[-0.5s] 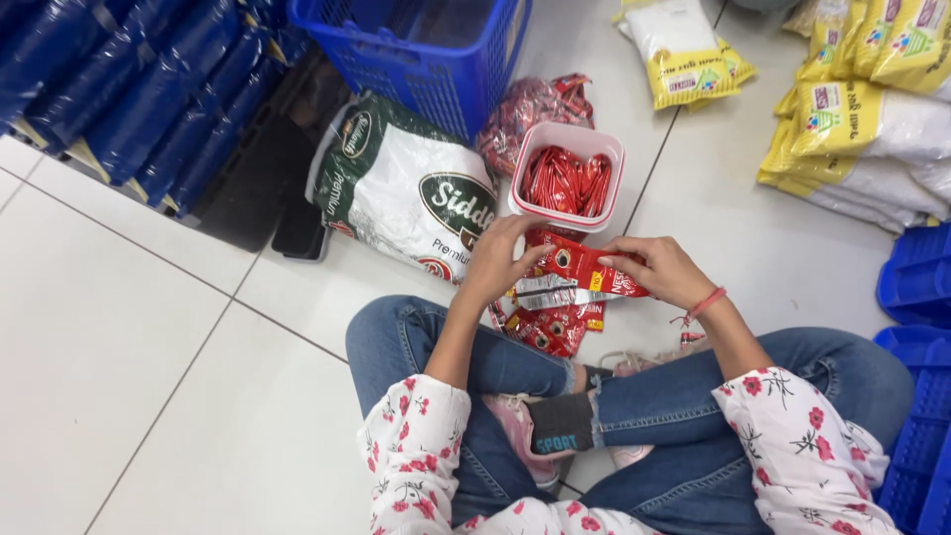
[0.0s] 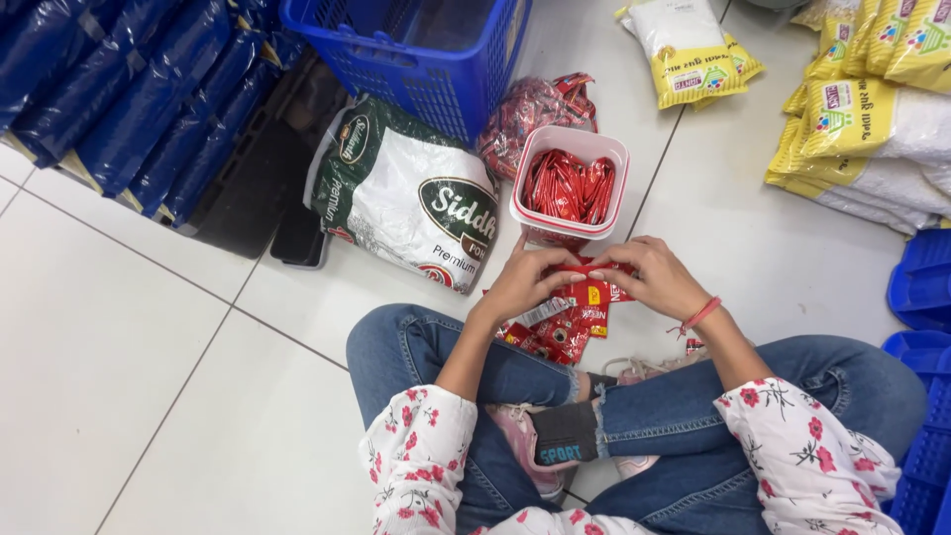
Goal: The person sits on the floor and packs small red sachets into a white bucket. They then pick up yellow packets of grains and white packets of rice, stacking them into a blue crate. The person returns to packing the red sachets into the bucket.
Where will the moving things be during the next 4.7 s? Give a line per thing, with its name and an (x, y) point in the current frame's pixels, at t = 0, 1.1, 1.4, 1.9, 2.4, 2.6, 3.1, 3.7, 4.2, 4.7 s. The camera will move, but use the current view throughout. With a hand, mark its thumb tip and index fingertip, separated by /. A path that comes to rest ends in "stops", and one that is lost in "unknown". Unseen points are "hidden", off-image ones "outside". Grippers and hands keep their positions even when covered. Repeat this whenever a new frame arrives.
left hand: (579, 281)/(576, 271) (582, 286)/(583, 277) (584, 293)/(583, 279) (572, 298)/(579, 290) (575, 292)/(576, 283) (575, 296)/(577, 286) (570, 303)/(576, 297) (575, 291)/(574, 283) (558, 294)/(579, 282) (601, 299)/(594, 261)
right hand: (598, 276)/(599, 267) (602, 294)/(603, 276) (601, 290)/(597, 282) (599, 300)/(591, 296) (599, 291)/(588, 287) (587, 318)/(587, 287) (601, 303)/(595, 299) (594, 295)/(593, 283) (593, 288)/(592, 285) (590, 273)/(587, 262)

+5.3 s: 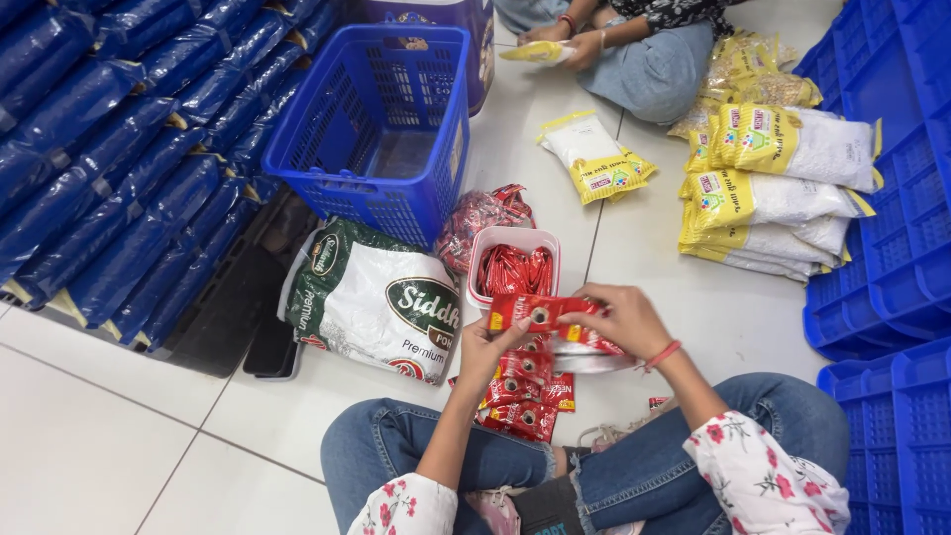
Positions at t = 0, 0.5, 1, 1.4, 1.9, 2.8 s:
strip of red sachets: (553, 320) (585, 353) (566, 349) (565, 358) (557, 342) (552, 356)
left hand: (524, 325)/(526, 316) (536, 337)/(530, 316) (539, 340)/(536, 336) (540, 350)/(539, 345) (533, 339)/(532, 337) (535, 349)/(534, 343)
right hand: (564, 321)/(574, 308) (550, 338)/(548, 331) (550, 346)/(546, 342) (547, 355)/(543, 350) (541, 345)/(541, 339) (547, 346)/(541, 345)

